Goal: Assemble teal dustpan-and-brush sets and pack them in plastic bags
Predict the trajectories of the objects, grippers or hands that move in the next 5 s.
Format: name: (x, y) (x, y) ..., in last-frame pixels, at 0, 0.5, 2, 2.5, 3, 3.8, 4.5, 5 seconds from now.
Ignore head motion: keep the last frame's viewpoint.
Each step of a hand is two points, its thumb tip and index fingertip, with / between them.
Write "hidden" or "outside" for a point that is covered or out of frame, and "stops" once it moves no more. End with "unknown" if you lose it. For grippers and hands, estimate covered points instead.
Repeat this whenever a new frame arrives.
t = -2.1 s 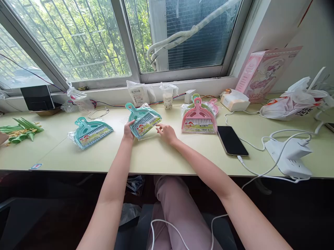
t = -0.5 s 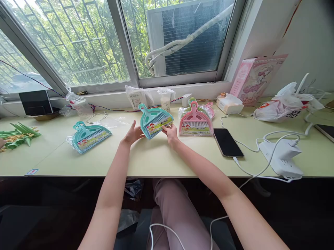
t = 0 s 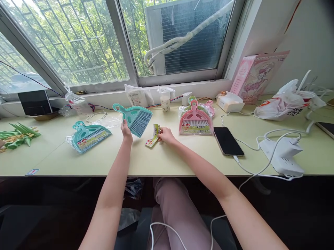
teal dustpan: (135, 118) (149, 120) (133, 119) (144, 131) (144, 132) (141, 126) (152, 130) (154, 132)
teal hand brush: (137, 120) (153, 118) (157, 127) (160, 144) (160, 145) (156, 142) (152, 131) (153, 133)
colorful paper label: (154, 137) (149, 145) (149, 145) (149, 145) (149, 145) (149, 145) hidden hidden
left hand: (123, 119)/(128, 118) (146, 124)/(145, 120) (120, 121)/(120, 118) (137, 130)/(137, 129) (136, 130)/(136, 128) (137, 120)/(135, 122) (149, 124)/(147, 122) (150, 124)/(150, 126)
right hand: (158, 136)/(155, 133) (153, 125)/(155, 119) (159, 117)/(158, 118) (154, 134)/(160, 134) (158, 135)/(160, 136) (158, 129)/(157, 129) (159, 122)/(159, 115) (157, 123)/(155, 123)

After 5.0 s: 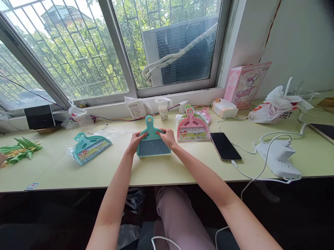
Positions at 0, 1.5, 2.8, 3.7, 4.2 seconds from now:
teal dustpan: (152, 140) (135, 128) (153, 134) (147, 129) (150, 129)
teal hand brush: (152, 142) (138, 129) (153, 136) (148, 130) (151, 131)
colorful paper label: hidden (152, 149) (153, 144) (153, 136) (154, 137)
left hand: (148, 133)/(149, 135) (134, 130)/(131, 128) (150, 135)/(150, 134) (148, 136)/(146, 128) (150, 137)/(147, 130)
right hand: (156, 132)/(154, 132) (155, 152)/(151, 143) (154, 137)/(154, 140) (159, 131)/(161, 125) (162, 131)/(170, 126)

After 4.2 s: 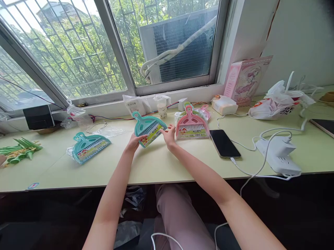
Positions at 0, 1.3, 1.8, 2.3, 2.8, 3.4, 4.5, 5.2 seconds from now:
teal dustpan: (149, 128) (149, 128) (151, 128) (151, 129) (152, 130) (151, 131) (147, 139) (150, 133)
teal hand brush: (149, 129) (150, 130) (151, 129) (152, 130) (153, 132) (152, 133) (148, 139) (151, 134)
clear plastic bag: (111, 132) (111, 132) (111, 132) (113, 133) (121, 136) (123, 138) (125, 131) (126, 130)
left hand: (148, 135)/(146, 129) (148, 134)/(146, 129) (136, 127)/(139, 130) (131, 138)/(130, 136) (131, 136)/(130, 131) (132, 136)/(129, 133) (128, 133)/(129, 130) (130, 134)/(131, 129)
right hand: (161, 129)/(169, 124) (154, 135)/(156, 133) (154, 134)/(157, 132) (155, 136)/(158, 132) (156, 136)/(158, 133) (156, 137)/(158, 134) (153, 141)/(154, 137) (155, 136)/(157, 133)

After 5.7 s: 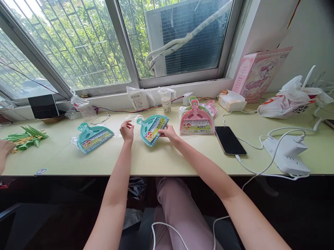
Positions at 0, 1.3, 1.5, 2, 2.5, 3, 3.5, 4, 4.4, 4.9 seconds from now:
teal dustpan: (152, 128) (150, 130) (152, 128) (152, 129) (152, 130) (152, 122) (149, 124) (153, 118) (153, 120) (154, 121)
teal hand brush: (153, 129) (150, 131) (152, 129) (153, 129) (152, 131) (153, 123) (150, 125) (154, 120) (154, 121) (155, 122)
colorful paper label: (156, 131) (154, 131) (156, 130) (157, 131) (155, 132) (156, 127) (155, 129) (158, 123) (158, 126) (158, 128)
clear plastic bag: (130, 124) (133, 118) (134, 118) (133, 122) (135, 124) (136, 105) (135, 110) (142, 104) (144, 108) (145, 109)
left hand: (133, 126)/(132, 121) (136, 124)/(136, 119) (136, 123)/(137, 119) (138, 124)/(140, 121) (145, 125)/(145, 122) (122, 118)/(124, 117) (140, 123)/(143, 118) (136, 118)/(147, 119) (151, 125)/(146, 117) (153, 126)/(147, 118)
right hand: (159, 131)/(160, 128) (157, 132)/(158, 128) (157, 131)/(160, 127) (158, 131)/(160, 127) (156, 133)/(159, 129) (158, 128)/(161, 125) (154, 129)/(158, 126) (158, 125)/(162, 122) (157, 127)/(161, 124) (166, 118)/(166, 117)

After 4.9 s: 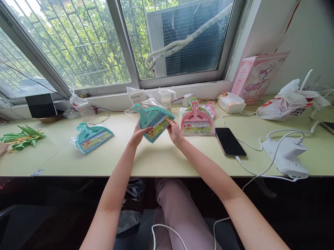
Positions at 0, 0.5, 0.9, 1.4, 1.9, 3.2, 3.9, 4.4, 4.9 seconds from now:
teal dustpan: (154, 122) (158, 121) (163, 116) (154, 127) (151, 133) (163, 121) (158, 128) (163, 121) (159, 122)
teal hand brush: (156, 123) (159, 122) (164, 117) (156, 128) (152, 134) (164, 121) (160, 128) (164, 122) (160, 123)
colorful paper label: (158, 128) (161, 126) (166, 122) (159, 132) (154, 137) (165, 122) (162, 128) (166, 122) (163, 124)
clear plastic bag: (146, 109) (148, 108) (153, 102) (145, 113) (143, 121) (149, 114) (149, 117) (156, 107) (154, 115)
left hand: (153, 127)/(148, 118) (154, 124)/(150, 118) (154, 122)/(157, 122) (154, 123)/(149, 113) (147, 122)/(147, 121) (141, 120)/(130, 121) (151, 123)/(142, 115) (141, 117)/(142, 118) (156, 127)/(156, 123)
right hand: (166, 118)/(167, 117) (166, 117)/(168, 115) (173, 114)/(174, 112) (159, 122)/(161, 122) (151, 127)/(154, 130) (174, 114)/(171, 120) (165, 116)/(163, 120) (175, 113)/(172, 118) (170, 114)/(166, 119)

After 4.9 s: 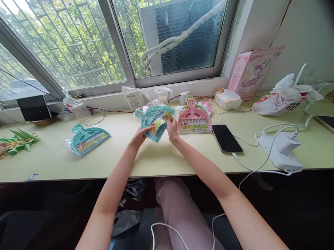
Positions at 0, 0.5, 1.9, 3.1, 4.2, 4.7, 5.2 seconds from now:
colorful paper label: (159, 124) (153, 119) (159, 123) stops
left hand: (153, 127)/(153, 123) (145, 124)/(147, 119) (150, 126)/(152, 123) stops
right hand: (166, 113)/(163, 118) (156, 123)/(155, 122) (160, 123)/(161, 122) (162, 125)/(163, 125) (161, 123)/(164, 123) (164, 123)/(165, 124) (166, 121)/(166, 123)

